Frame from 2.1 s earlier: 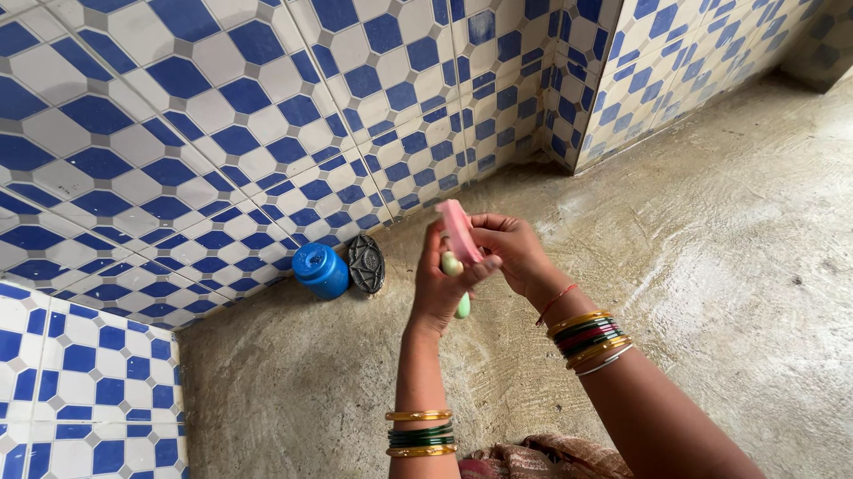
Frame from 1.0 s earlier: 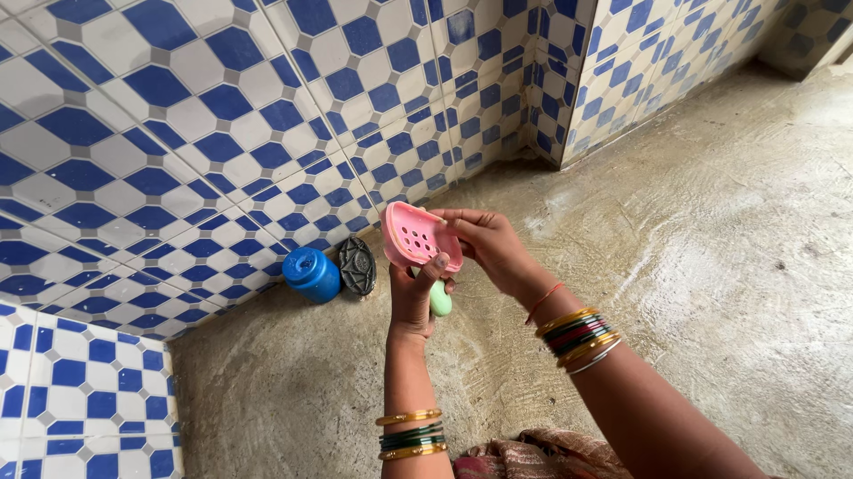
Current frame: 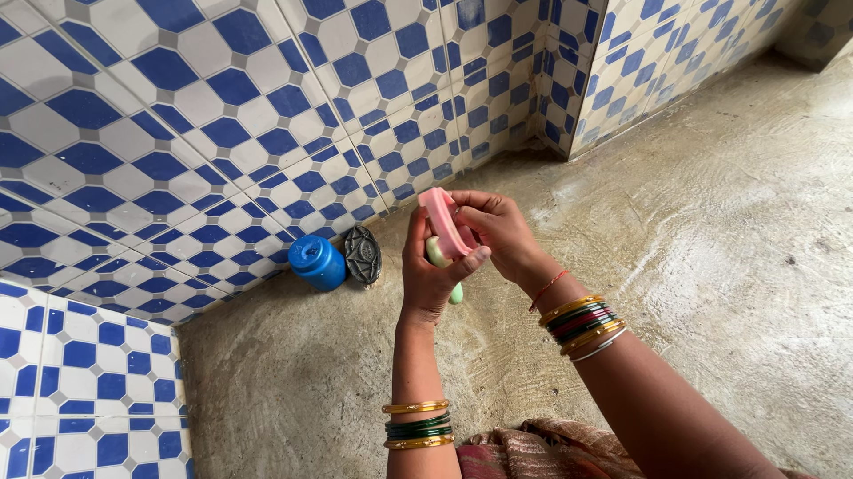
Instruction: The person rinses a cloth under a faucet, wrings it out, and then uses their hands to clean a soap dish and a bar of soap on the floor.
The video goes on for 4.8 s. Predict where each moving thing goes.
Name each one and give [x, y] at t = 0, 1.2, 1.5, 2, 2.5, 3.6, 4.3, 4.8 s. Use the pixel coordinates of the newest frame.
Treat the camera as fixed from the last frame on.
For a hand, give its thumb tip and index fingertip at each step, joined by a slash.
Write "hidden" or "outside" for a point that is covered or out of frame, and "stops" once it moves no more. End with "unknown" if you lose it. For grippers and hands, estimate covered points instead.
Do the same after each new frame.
pink soap dish: [446, 222] [445, 218] [448, 216] [452, 216] [408, 219] [347, 229] [328, 230] [404, 216]
green soap bar: [445, 270] [459, 281] [460, 282] [462, 281] [442, 273] [390, 236] [381, 232] [454, 254]
left hand: [481, 249]/[444, 198] [485, 243]/[450, 203] [486, 242]/[451, 200] [481, 236]/[462, 208] [434, 229]/[429, 215] [322, 232]/[369, 207] [321, 242]/[341, 212] [377, 232]/[410, 206]
right hand: [456, 210]/[440, 200] [463, 202]/[448, 200] [470, 202]/[457, 200] [476, 197]/[470, 208] [465, 191]/[465, 184] [404, 256]/[395, 260] [385, 264]/[382, 280] [443, 205]/[429, 186]

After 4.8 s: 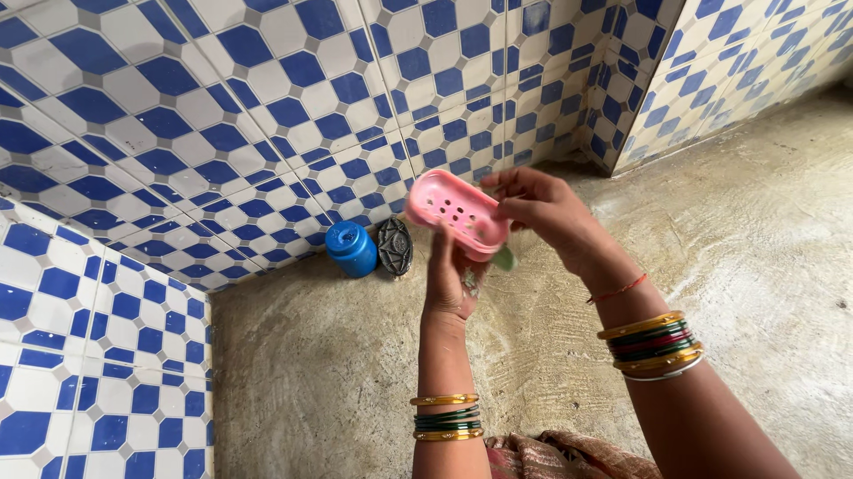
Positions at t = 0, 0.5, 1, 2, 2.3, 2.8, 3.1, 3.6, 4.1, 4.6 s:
pink soap dish: [457, 213] [501, 215] [514, 229] [525, 238] [529, 237] [534, 242] [533, 245] [522, 246] stops
green soap bar: [500, 257] [517, 274] [523, 283] [525, 295] [530, 299] [529, 304] [529, 306] [521, 310] stops
left hand: [430, 224]/[461, 204] [502, 229]/[506, 205] [525, 239]/[525, 217] [521, 243]/[535, 224] [523, 239]/[547, 236] [525, 240]/[551, 240] [524, 240]/[551, 242] [509, 245]/[538, 238] stops
right hand: [499, 206]/[487, 186] [517, 200]/[536, 205] [512, 195]/[505, 192] [515, 196]/[517, 201] [524, 192]/[516, 187] [523, 197]/[524, 192] [520, 196]/[524, 194] [514, 202]/[504, 195] [503, 206]/[506, 198] [513, 200]/[512, 196]

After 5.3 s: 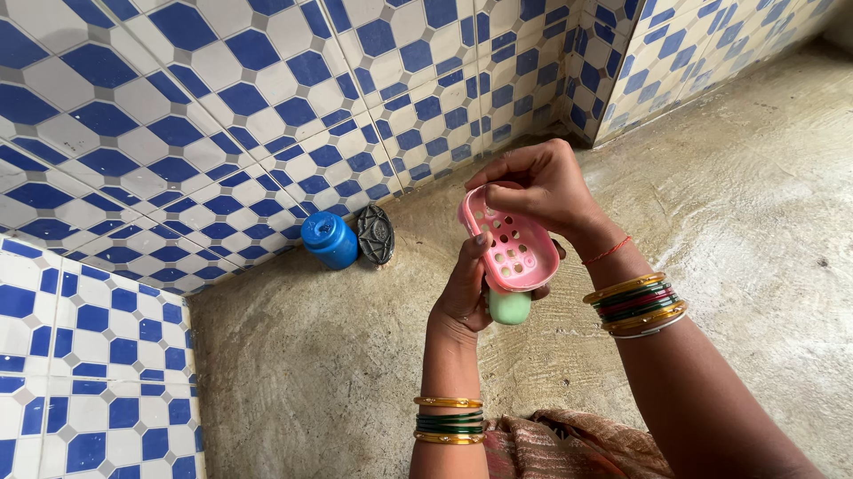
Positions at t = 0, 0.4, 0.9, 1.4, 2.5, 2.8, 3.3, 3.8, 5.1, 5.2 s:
pink soap dish: [509, 237] [507, 242] [504, 249] [502, 251] [502, 239] [502, 237] [423, 213] [364, 213] [339, 222] [345, 214]
green soap bar: [509, 305] [506, 308] [500, 314] [497, 315] [499, 305] [500, 304] [465, 248] [412, 225] [401, 226] [408, 229]
left hand: [484, 232]/[529, 223] [482, 237]/[525, 228] [481, 249]/[519, 235] [477, 251]/[514, 233] [482, 243]/[516, 226] [482, 243]/[512, 223] [411, 210]/[447, 201] [342, 216]/[379, 195] [308, 236]/[357, 200] [311, 228]/[363, 193]
right hand: [489, 192]/[476, 182] [485, 195]/[476, 188] [480, 203]/[482, 199] [472, 213]/[471, 202] [485, 210]/[464, 189] [479, 209]/[467, 189] [490, 175]/[490, 170] [434, 250]/[429, 246] [441, 251]/[440, 253] [451, 231]/[440, 234]

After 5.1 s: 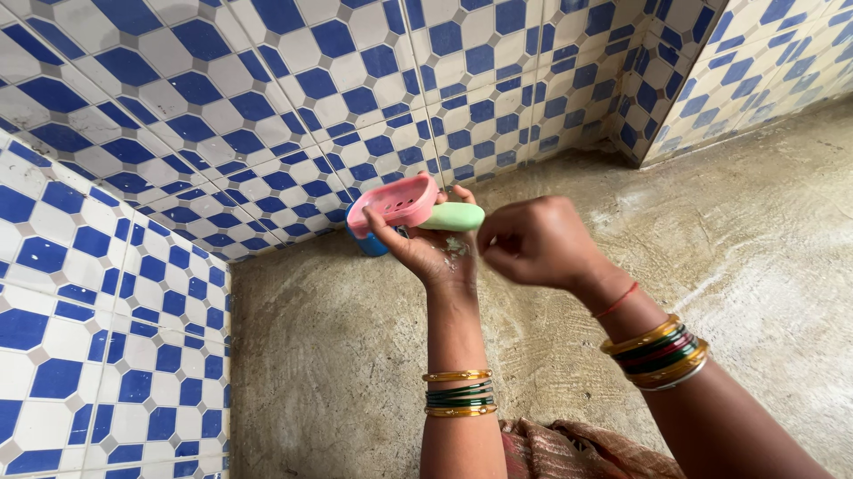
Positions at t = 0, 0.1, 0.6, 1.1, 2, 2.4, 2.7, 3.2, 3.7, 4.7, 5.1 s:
pink soap dish: [393, 205] [401, 198] [403, 204] [400, 205] [495, 182] [497, 181] [500, 181] [496, 179] [458, 179] [494, 188] [515, 170]
green soap bar: [452, 217] [459, 220] [461, 218] [458, 220] [530, 256] [530, 257] [528, 259] [527, 256] [506, 224] [526, 261] [520, 255]
left hand: [364, 214]/[413, 186] [368, 207]/[419, 180] [369, 211]/[421, 181] [367, 214]/[419, 187] [446, 206]/[521, 182] [447, 203]/[524, 181] [452, 203]/[526, 184] [453, 205]/[520, 185] [416, 204]/[483, 163] [440, 209]/[519, 194] [503, 198]/[515, 190]
right hand: [490, 246]/[489, 248] [504, 228]/[493, 229] [483, 268]/[475, 267] [488, 249]/[493, 258] [526, 195]/[505, 172] [522, 194]/[504, 166] [517, 202]/[506, 176] [538, 192]/[518, 149] [485, 255]/[516, 121] [527, 195]/[512, 193] [543, 177]/[534, 177]

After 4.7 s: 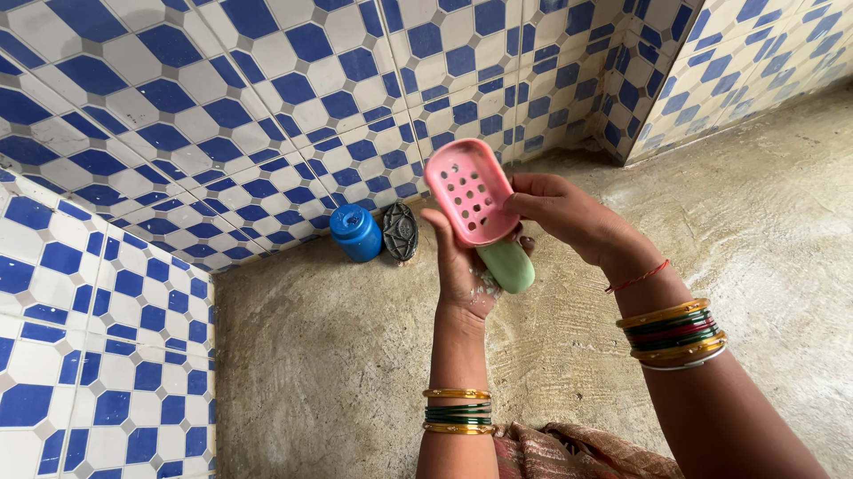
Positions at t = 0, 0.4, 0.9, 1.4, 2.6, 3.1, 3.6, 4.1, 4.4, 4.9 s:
pink soap dish: [472, 192] [492, 173] [494, 164] [499, 159] [503, 161] [426, 169] [410, 165] [364, 168] [363, 173] [450, 147]
green soap bar: [507, 263] [501, 257] [501, 250] [506, 252] [509, 253] [475, 241] [465, 235] [433, 226] [427, 229] [478, 235]
left hand: [418, 215]/[497, 196] [481, 201]/[494, 193] [473, 191]/[487, 184] [485, 191]/[496, 190] [496, 195]/[503, 196] [421, 201]/[441, 187] [403, 200]/[428, 191] [360, 205]/[412, 218] [359, 203]/[410, 219] [427, 187]/[446, 175]
right hand: [505, 197]/[491, 195] [520, 178]/[512, 178] [523, 182]/[507, 187] [525, 177]/[512, 182] [515, 180]/[511, 177] [528, 170]/[530, 167] [513, 180]/[500, 194] [413, 290]/[412, 250] [408, 308]/[411, 279] [503, 175]/[495, 151]

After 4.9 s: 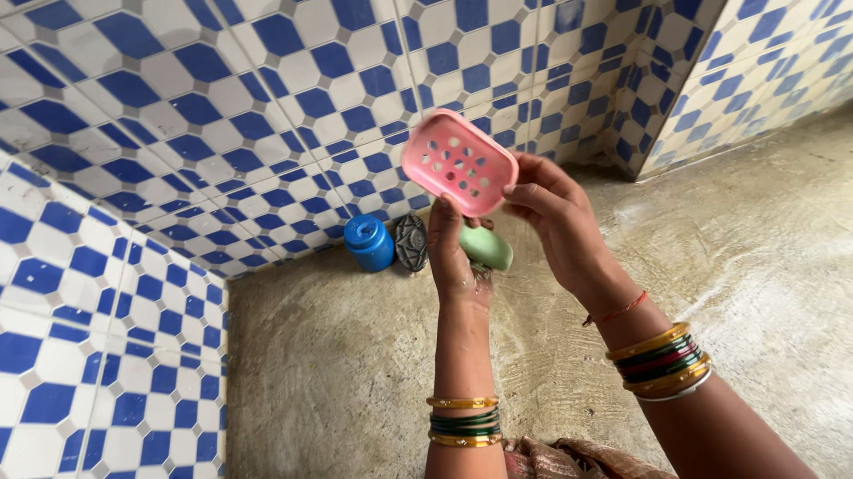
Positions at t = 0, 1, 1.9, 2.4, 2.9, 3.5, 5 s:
pink soap dish: [458, 162] [496, 164] [501, 161] [499, 163] [507, 165] [555, 210] [548, 226]
green soap bar: [485, 247] [495, 251] [494, 251] [491, 254] [498, 256] [516, 277] [515, 291]
left hand: [436, 200]/[454, 189] [481, 201]/[486, 193] [481, 199]/[487, 190] [483, 204]/[487, 195] [486, 203]/[489, 192] [519, 224]/[525, 219] [515, 225]/[524, 232]
right hand: [510, 190]/[503, 166] [514, 193]/[497, 190] [514, 194]/[496, 190] [513, 195]/[490, 196] [507, 186]/[516, 158] [536, 178]/[531, 157] [525, 193]/[524, 178]

